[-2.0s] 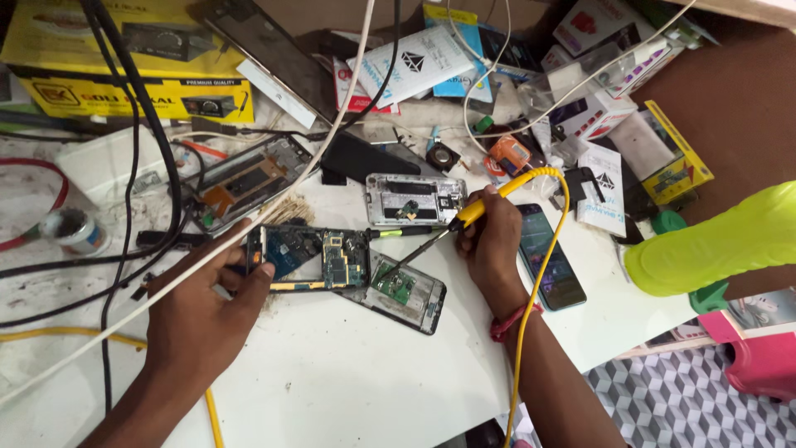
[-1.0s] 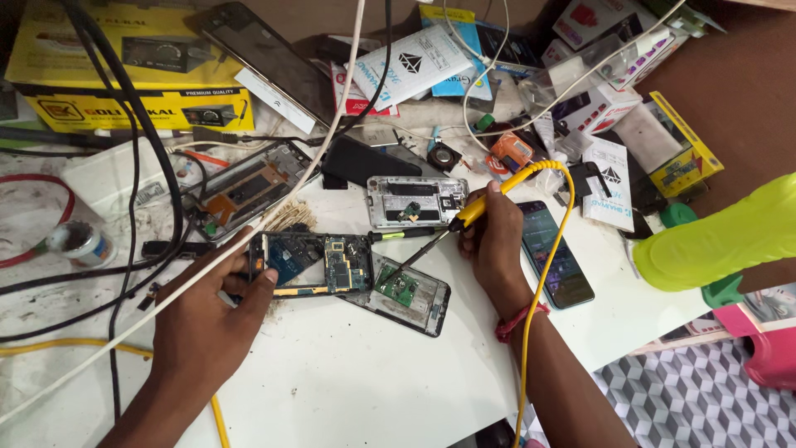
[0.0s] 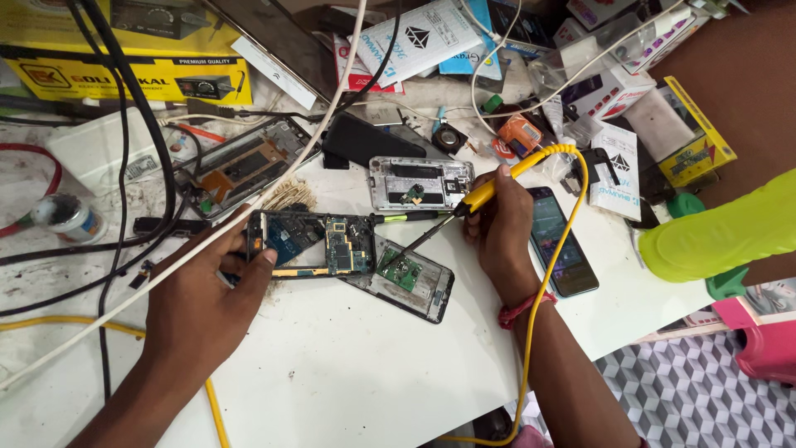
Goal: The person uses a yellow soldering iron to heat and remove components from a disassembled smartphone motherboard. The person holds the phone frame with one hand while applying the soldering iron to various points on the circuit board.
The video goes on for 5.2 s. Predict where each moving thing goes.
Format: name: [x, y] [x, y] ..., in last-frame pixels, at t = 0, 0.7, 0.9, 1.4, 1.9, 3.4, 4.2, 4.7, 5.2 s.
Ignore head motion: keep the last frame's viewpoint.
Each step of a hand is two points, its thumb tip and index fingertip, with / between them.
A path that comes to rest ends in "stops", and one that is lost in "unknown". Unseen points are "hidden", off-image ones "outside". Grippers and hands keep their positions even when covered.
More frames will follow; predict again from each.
yellow soldering iron: [479, 197] [476, 198] [476, 198] [476, 199] [476, 198] [475, 199] [480, 197] [484, 193] [503, 182]
right hand: [507, 166]/[478, 190] [498, 169]/[474, 194] [499, 168]/[474, 193] [500, 169]/[475, 192] [502, 168]/[476, 194] [499, 170]/[473, 196] [507, 167]/[481, 193] [515, 165]/[486, 193] [539, 163]/[505, 188]

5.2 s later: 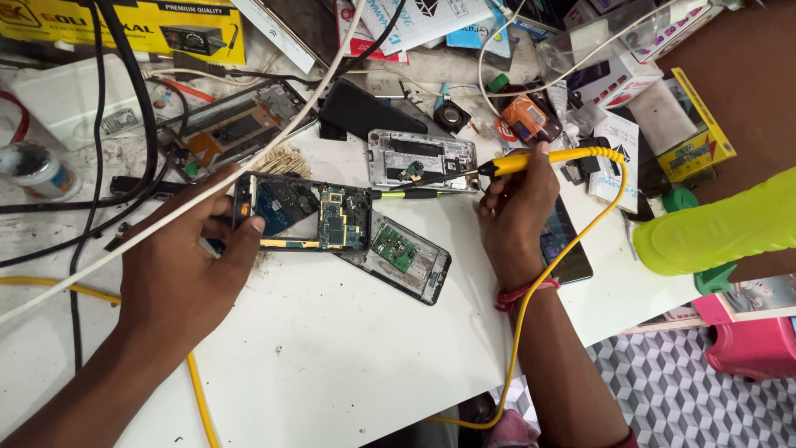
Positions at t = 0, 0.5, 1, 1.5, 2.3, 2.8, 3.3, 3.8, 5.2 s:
yellow soldering iron: [507, 164] [503, 165] [486, 176] [488, 178] [505, 169] [481, 171] [496, 184] [445, 278] [374, 269]
black phone frame with motherboard: [306, 215] [307, 215] [307, 216] [305, 217] [318, 226] [326, 232] [330, 235] [326, 237] [321, 234]
left hand: [258, 228]/[235, 162] [261, 228]/[244, 174] [260, 230]/[243, 169] [259, 232]/[242, 169] [258, 228]/[244, 187] [255, 240]/[252, 208] [296, 263]/[272, 206] [297, 273]/[271, 217] [299, 255]/[270, 203]
right hand: [547, 146]/[509, 170] [543, 147]/[510, 167] [514, 149]/[487, 173] [513, 151]/[488, 175] [536, 147]/[501, 163] [500, 153]/[481, 168] [523, 173]/[498, 177] [430, 309]/[434, 278] [541, 336]/[540, 320]

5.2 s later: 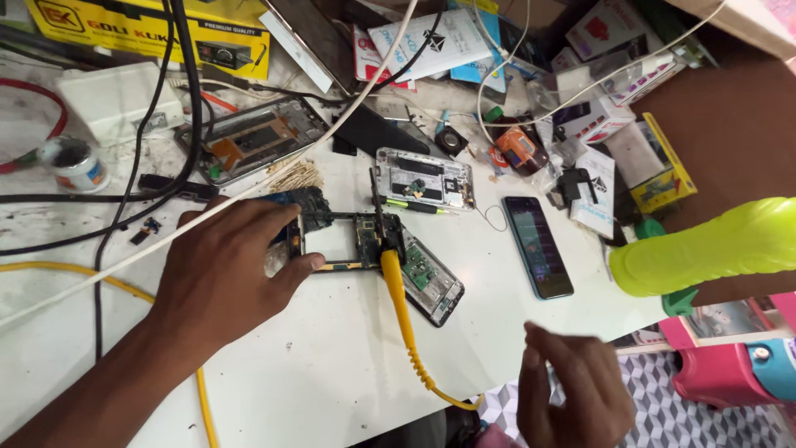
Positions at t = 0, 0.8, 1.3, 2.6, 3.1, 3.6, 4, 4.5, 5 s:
yellow soldering iron: [392, 271] [392, 271] [392, 271] [492, 330] [487, 333] [463, 338] [444, 338] [451, 382] [461, 359]
black phone frame with motherboard: [336, 241] [341, 244] [340, 255] [343, 252] [347, 256] [347, 255] [347, 255] [350, 256] [350, 265]
left hand: [315, 259]/[290, 210] [308, 286]/[301, 200] [303, 305]/[309, 208] [303, 298]/[319, 218] [301, 295]/[322, 220] [299, 297]/[321, 220] [298, 296]/[321, 222] [301, 293]/[323, 221] [307, 303]/[328, 227]
right hand: [536, 345]/[535, 330] [467, 399]/[471, 392] [458, 368]/[444, 342] [497, 354]/[509, 332] [484, 357]/[500, 341] [440, 359]/[474, 349] [418, 363]/[448, 348] [455, 399]/[451, 380] [444, 389]/[474, 376]

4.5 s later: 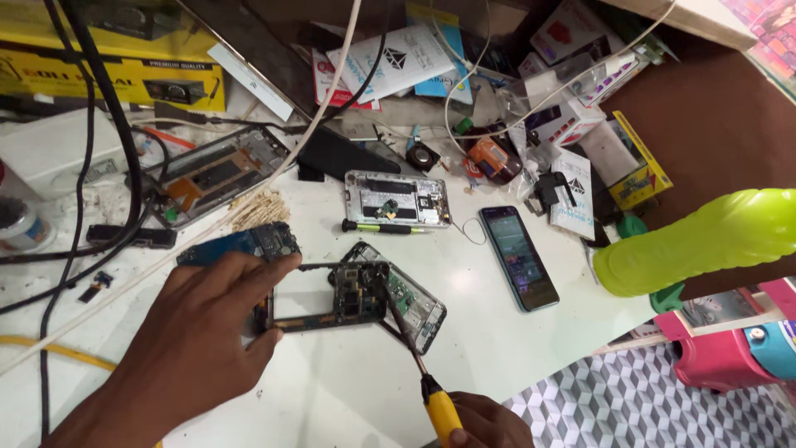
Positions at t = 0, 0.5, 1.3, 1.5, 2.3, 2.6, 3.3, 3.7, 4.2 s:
yellow soldering iron: [442, 411] [439, 396] [447, 377] [445, 373] [442, 368] [441, 367] [450, 370] [454, 374] [446, 363]
left hand: [274, 339]/[291, 262] [280, 349]/[295, 268] [286, 341]/[301, 270] stops
right hand: [449, 427]/[445, 405] [431, 423]/[459, 407] [449, 405]/[472, 388] [448, 400]/[472, 381] [443, 397]/[470, 378] [445, 397]/[468, 379] [464, 403]/[484, 383] [479, 414]/[499, 385] [456, 396]/[482, 373]

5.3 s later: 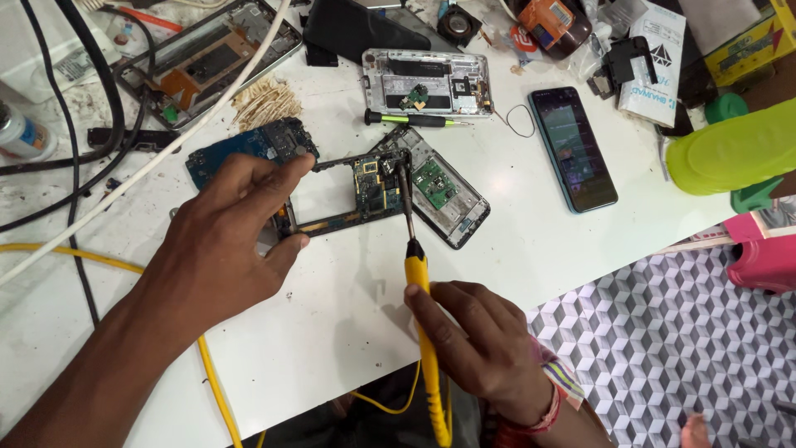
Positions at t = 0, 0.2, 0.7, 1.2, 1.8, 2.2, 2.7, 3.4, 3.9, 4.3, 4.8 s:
yellow soldering iron: [417, 276] [412, 276] [407, 280] [422, 302] [441, 317] [446, 322] [447, 325] [523, 329] [561, 252] [570, 258] [568, 258]
black phone frame with motherboard: [342, 194] [341, 193] [340, 192] [341, 194] [346, 196] [349, 200] [352, 197] [350, 242] [351, 249] [348, 249] [339, 238]
left hand: [303, 248]/[308, 160] [302, 249]/[306, 157] [304, 248]/[304, 157] [303, 250]/[305, 158] [305, 248]/[310, 160] [304, 246]/[317, 164] [302, 244]/[318, 164] [301, 283]/[318, 182] [323, 328]/[322, 194] [325, 327]/[326, 201] [319, 293]/[317, 194]
right hand: [421, 310]/[414, 280] [417, 317]/[404, 282] [415, 326]/[396, 288] [398, 336]/[418, 315] [420, 352]/[447, 331] [425, 350]/[449, 338] [423, 361]/[454, 338] [554, 387]/[555, 338] [596, 233]/[565, 236] [588, 238]/[565, 244] [584, 235]/[564, 241]

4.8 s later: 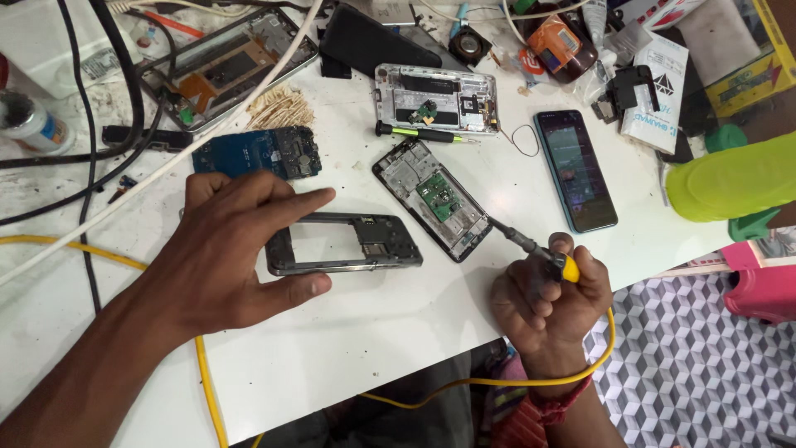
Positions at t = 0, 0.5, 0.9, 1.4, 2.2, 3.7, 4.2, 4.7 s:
yellow soldering iron: [567, 269] [564, 271] [553, 279] [547, 256] [515, 267] [496, 295] [489, 300] [490, 300]
black phone frame with motherboard: [345, 243] [329, 208] [332, 192] [334, 194] stops
left hand: [323, 295]/[325, 200] [299, 263]/[307, 163] [292, 236]/[304, 153] [289, 234]/[307, 152] [290, 237]/[313, 158] [287, 233]/[314, 164] [287, 236]/[314, 165] [280, 235]/[314, 164]
right hand: [583, 247]/[564, 252] [580, 250]/[561, 255] [571, 261]/[544, 267] [575, 240]/[539, 238] [543, 265]/[518, 247] [519, 291]/[510, 285] [514, 299]/[512, 294] [510, 302]/[511, 296]

